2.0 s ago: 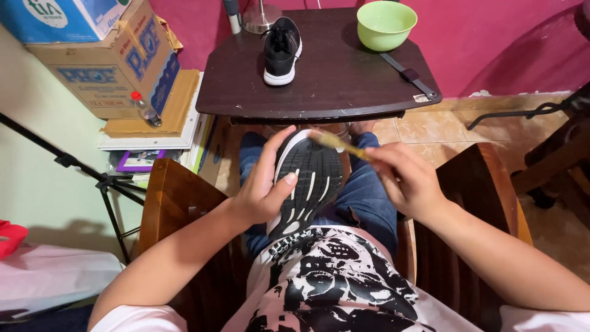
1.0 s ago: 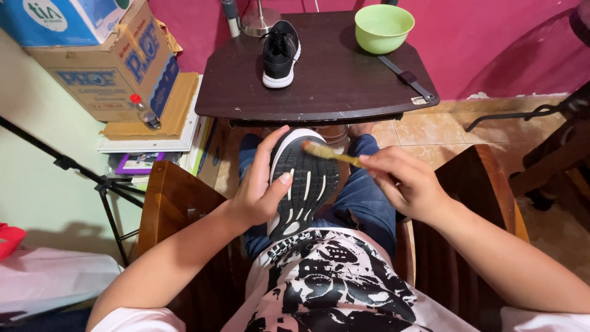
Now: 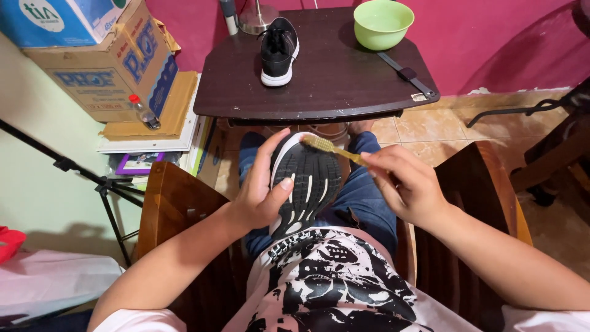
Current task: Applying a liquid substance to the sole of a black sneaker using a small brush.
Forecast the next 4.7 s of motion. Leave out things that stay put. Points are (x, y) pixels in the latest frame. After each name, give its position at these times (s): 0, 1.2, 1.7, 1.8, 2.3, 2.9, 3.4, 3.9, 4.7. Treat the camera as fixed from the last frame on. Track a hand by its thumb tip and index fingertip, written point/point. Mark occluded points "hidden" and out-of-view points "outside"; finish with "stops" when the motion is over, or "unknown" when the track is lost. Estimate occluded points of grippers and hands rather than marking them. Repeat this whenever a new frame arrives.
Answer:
yellow toothbrush: (347, 154) (336, 179) (338, 174) (346, 163) (330, 186) (348, 155) (337, 169) (334, 175) (335, 164)
left hand: (291, 184)/(289, 133) (285, 180)/(283, 127) (285, 178)/(282, 126) (290, 186)/(285, 132) (279, 179)/(277, 125) (284, 180)/(280, 128) (288, 181)/(282, 129) (289, 179)/(281, 128) (293, 179)/(277, 130)
right hand: (370, 167)/(360, 161) (360, 184)/(349, 178) (362, 182)/(351, 175) (369, 176)/(359, 167) (358, 191)/(345, 185) (372, 170)/(361, 160) (359, 182)/(349, 173) (358, 188)/(347, 179) (353, 186)/(346, 169)

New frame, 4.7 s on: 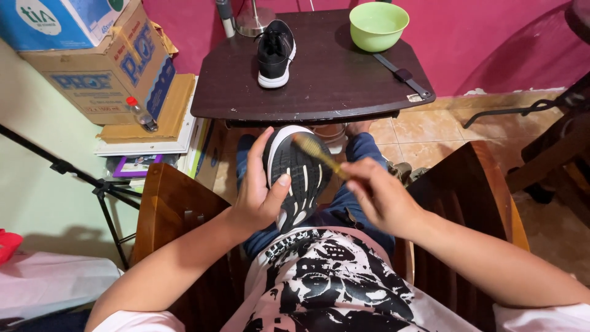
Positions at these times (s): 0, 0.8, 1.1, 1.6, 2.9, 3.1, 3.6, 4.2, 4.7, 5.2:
yellow toothbrush: (332, 164) (335, 156) (328, 168) (326, 174) (337, 153) (331, 164) (328, 167) (332, 165) (342, 148) (339, 155)
right hand: (350, 186)/(343, 169) (352, 180)/(347, 160) (346, 187)/(339, 173) (344, 189)/(335, 177) (354, 175)/(348, 161) (347, 181)/(340, 170) (343, 185)/(337, 170) (347, 182)/(340, 168) (356, 175)/(353, 158) (353, 178)/(351, 162)

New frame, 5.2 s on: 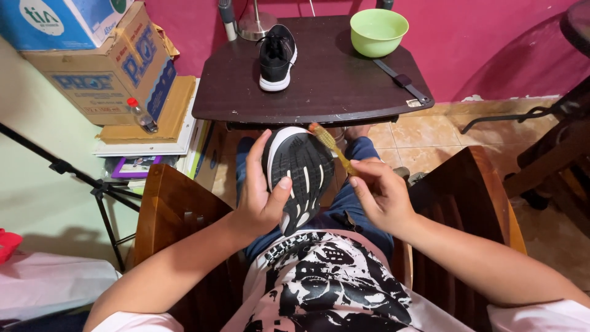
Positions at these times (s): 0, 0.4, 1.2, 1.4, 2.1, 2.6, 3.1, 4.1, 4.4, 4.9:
black sneaker with white-striped sole: (299, 181) (299, 179) (299, 178) (298, 172) (282, 157) (285, 171) (289, 174) (294, 174) (290, 176) (290, 177)
yellow toothbrush: (341, 158) (330, 167) (322, 171) (316, 170) (292, 165) (305, 184) (313, 165) (302, 178) (346, 144) (335, 172)
left hand: (286, 180)/(267, 133) (286, 178)/(267, 132) (281, 172)/(263, 129) (278, 166)/(260, 126) (275, 168)/(237, 131) (286, 193)/(245, 157) (289, 182)/(254, 146) (286, 179)/(258, 144) (269, 175)/(242, 142) (259, 175)/(238, 139)
right hand: (354, 180)/(353, 165) (346, 185)/(343, 171) (338, 191)/(333, 178) (334, 189)/(327, 175) (303, 185)/(297, 172) (316, 201)/(309, 189) (325, 190)/(319, 173) (312, 192)/(303, 182) (352, 164)/(349, 148) (316, 204)/(328, 173)

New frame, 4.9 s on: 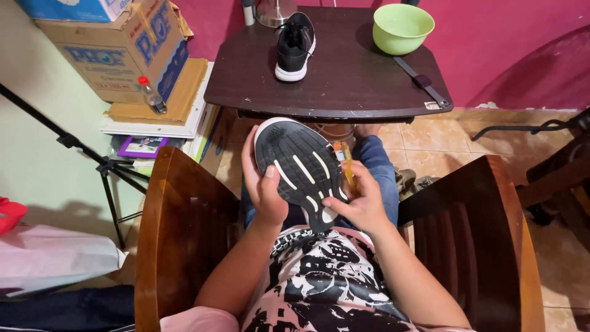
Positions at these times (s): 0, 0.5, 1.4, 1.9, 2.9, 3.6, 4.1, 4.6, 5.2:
black sneaker with white-striped sole: (302, 172) (297, 171) (299, 176) (297, 189) (294, 199) (293, 190) (297, 181) (299, 173) (307, 184)
yellow toothbrush: (348, 170) (329, 170) (332, 174) (326, 163) (338, 152) (334, 150) (332, 147) (326, 155) (332, 165)
left hand: (273, 167)/(254, 128) (280, 171)/(249, 137) (305, 212)/(268, 120) (284, 207)/(283, 136) (279, 193)/(291, 137) (290, 194)/(285, 128) (299, 196)/(277, 118) (310, 195)/(274, 116) (303, 204)/(289, 120)
right hand: (325, 200)/(341, 170) (301, 229)/(340, 162) (308, 237)/(339, 162) (342, 168)/(330, 157) (352, 157)/(338, 150) (349, 162)/(338, 150) (345, 164)/(337, 151) (341, 168)/(333, 157) (344, 164)/(347, 160)

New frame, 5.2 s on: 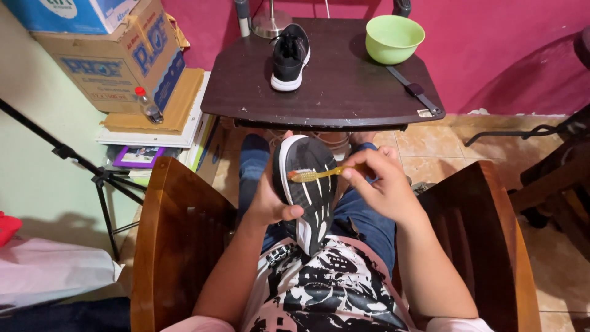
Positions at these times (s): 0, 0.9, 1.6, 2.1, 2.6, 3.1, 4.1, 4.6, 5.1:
black sneaker with white-striped sole: (306, 192) (299, 190) (300, 194) (299, 193) (302, 192) (300, 189) (299, 189) (297, 185) (301, 177)
yellow toothbrush: (330, 172) (341, 160) (345, 160) (344, 163) (322, 175) (329, 170) (325, 161) (315, 157) (319, 174)
left hand: (302, 212)/(286, 129) (291, 212)/(279, 129) (285, 216)/(280, 129) (289, 218)/(280, 129) (310, 214)/(292, 132) (299, 207)/(283, 131) (296, 204)/(289, 137) (289, 191)/(283, 147) (304, 181)/(277, 136)
right hand: (342, 172)/(344, 167) (351, 161)/(361, 157) (359, 161)/(370, 157) (357, 163)/(366, 160) (338, 175)/(350, 166) (339, 173)/(346, 168) (339, 172)/(344, 173) (330, 171)/(337, 171) (331, 185)/(338, 182)

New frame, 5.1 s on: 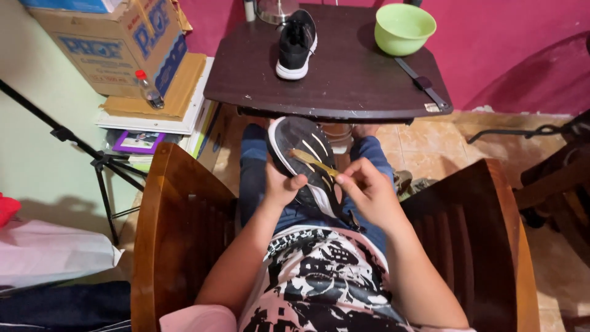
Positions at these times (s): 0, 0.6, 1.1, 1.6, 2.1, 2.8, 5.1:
black sneaker with white-striped sole: (308, 171) (305, 172) (308, 179) (302, 199) (303, 199) (302, 169) (290, 170)
yellow toothbrush: (325, 168) (315, 180) (323, 177) (341, 174) (351, 160) (296, 154) (270, 164)
left hand: (311, 175)/(284, 127) (315, 181)/(289, 132) (307, 199)/(293, 125) (296, 190)/(308, 144) (301, 190)/(312, 152) (317, 172)/(283, 133) (289, 160)/(252, 132)
right hand: (338, 180)/(344, 178) (327, 190)/(321, 181) (337, 190)/(330, 180) (357, 188)/(350, 176) (369, 177)/(360, 164) (317, 183)/(315, 168) outside

